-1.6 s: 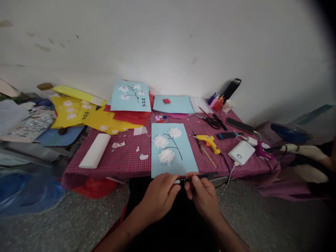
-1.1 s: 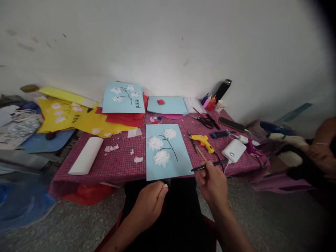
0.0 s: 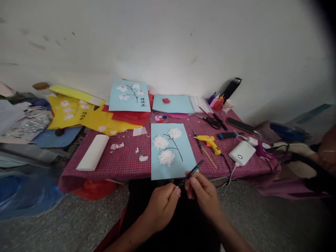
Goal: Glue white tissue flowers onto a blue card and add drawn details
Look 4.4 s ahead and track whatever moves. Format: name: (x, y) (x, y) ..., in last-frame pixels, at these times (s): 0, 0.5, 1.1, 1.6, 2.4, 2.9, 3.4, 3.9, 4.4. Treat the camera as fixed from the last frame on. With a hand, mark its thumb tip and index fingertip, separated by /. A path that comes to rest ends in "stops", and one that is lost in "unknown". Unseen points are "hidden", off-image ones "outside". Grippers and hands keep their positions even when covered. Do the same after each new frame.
black brush pen: (189, 176) (205, 182) (204, 149) (181, 146) stops
black pen cap: (199, 165) (182, 180) (147, 175) (153, 169) stops
translucent white pen cap: (201, 186) (225, 183) (221, 148) (192, 145) (189, 145) (191, 145) (189, 145) stops
left hand: (178, 188)/(179, 201) (179, 198)/(181, 182) (148, 177)/(150, 180) (153, 170)/(154, 169) stops
right hand: (191, 179)/(186, 175) (195, 183)/(188, 177) (199, 147)/(199, 146) (177, 146)/(177, 148) (175, 147)/(174, 148) (177, 146)/(177, 147) (175, 147)/(175, 147) stops

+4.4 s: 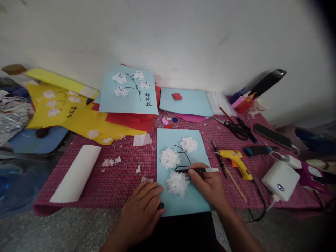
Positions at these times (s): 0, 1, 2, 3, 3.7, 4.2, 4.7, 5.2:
black brush pen: (197, 170) (219, 167) (212, 218) (201, 160) (200, 160) (200, 160) (201, 161) (226, 192)
black pen cap: (161, 206) (160, 204) (176, 202) (160, 192) (160, 196) (159, 196) stops
translucent white pen cap: (212, 169) (239, 174) (238, 219) (210, 164) (208, 164) (209, 165) (209, 166) (245, 204)
left hand: (162, 206)/(162, 204) (161, 206)/(163, 203) (182, 245)/(187, 236) (162, 213)/(167, 205) (162, 214)/(166, 207) (161, 214)/(166, 208) (161, 214)/(166, 209) (162, 216)/(167, 213)
right hand: (191, 171)/(188, 172) (213, 166)/(211, 162) (226, 248)/(220, 243) (199, 164)/(197, 164) (196, 162)/(194, 161) (198, 162)/(196, 162) (199, 162)/(197, 163) (230, 202)/(226, 194)

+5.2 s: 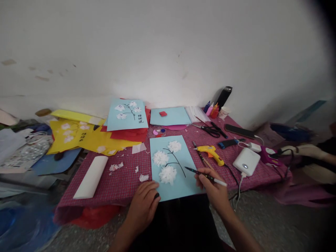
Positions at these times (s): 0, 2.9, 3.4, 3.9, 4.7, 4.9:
black brush pen: (206, 176) (196, 136) stops
black pen cap: (157, 195) (188, 132) stops
translucent white pen cap: (220, 183) (204, 140) stops

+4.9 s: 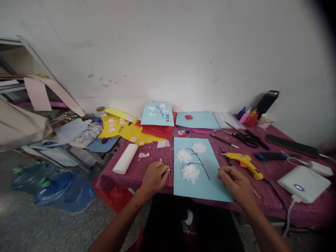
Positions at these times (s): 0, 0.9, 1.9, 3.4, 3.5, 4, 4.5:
larger white tissue scrap: hidden (159, 161) (154, 153) (150, 155) stops
left hand: (168, 171)/(170, 170) (161, 163)/(164, 158) (157, 157)/(158, 148) (176, 173)/(179, 167) (176, 173)/(179, 167) (176, 172)/(178, 166) (174, 169)/(178, 166)
right hand: (221, 172)/(220, 173) (221, 171)/(220, 174) (222, 171)/(220, 175) (213, 173)/(211, 175) (214, 176)/(211, 176) (219, 200)/(213, 188) (217, 193)/(211, 189)

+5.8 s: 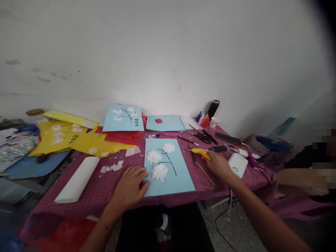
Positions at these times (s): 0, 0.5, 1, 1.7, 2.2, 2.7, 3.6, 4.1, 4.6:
black brush pen: (188, 141) (187, 140) (188, 132) (184, 201) (212, 182) (204, 175) (194, 162) (190, 157) (188, 158)
black pen cap: (181, 138) (180, 137) (183, 126) (172, 215) (168, 227) hidden hidden hidden hidden
translucent white pen cap: (196, 144) hidden hidden (194, 187) (223, 172) (217, 176) (206, 163) (201, 157) (198, 160)
left hand: (148, 182)/(149, 175) (147, 183)/(149, 174) (147, 183)/(149, 175) (170, 219)/(170, 225) (169, 231)/(165, 245) (135, 161)/(137, 172) (148, 145)/(146, 150) stops
right hand: (209, 158)/(207, 152) (195, 140)/(196, 142) (189, 135)/(186, 132) (175, 207)/(171, 210) (204, 177)/(202, 182) (193, 174)/(192, 171) unknown

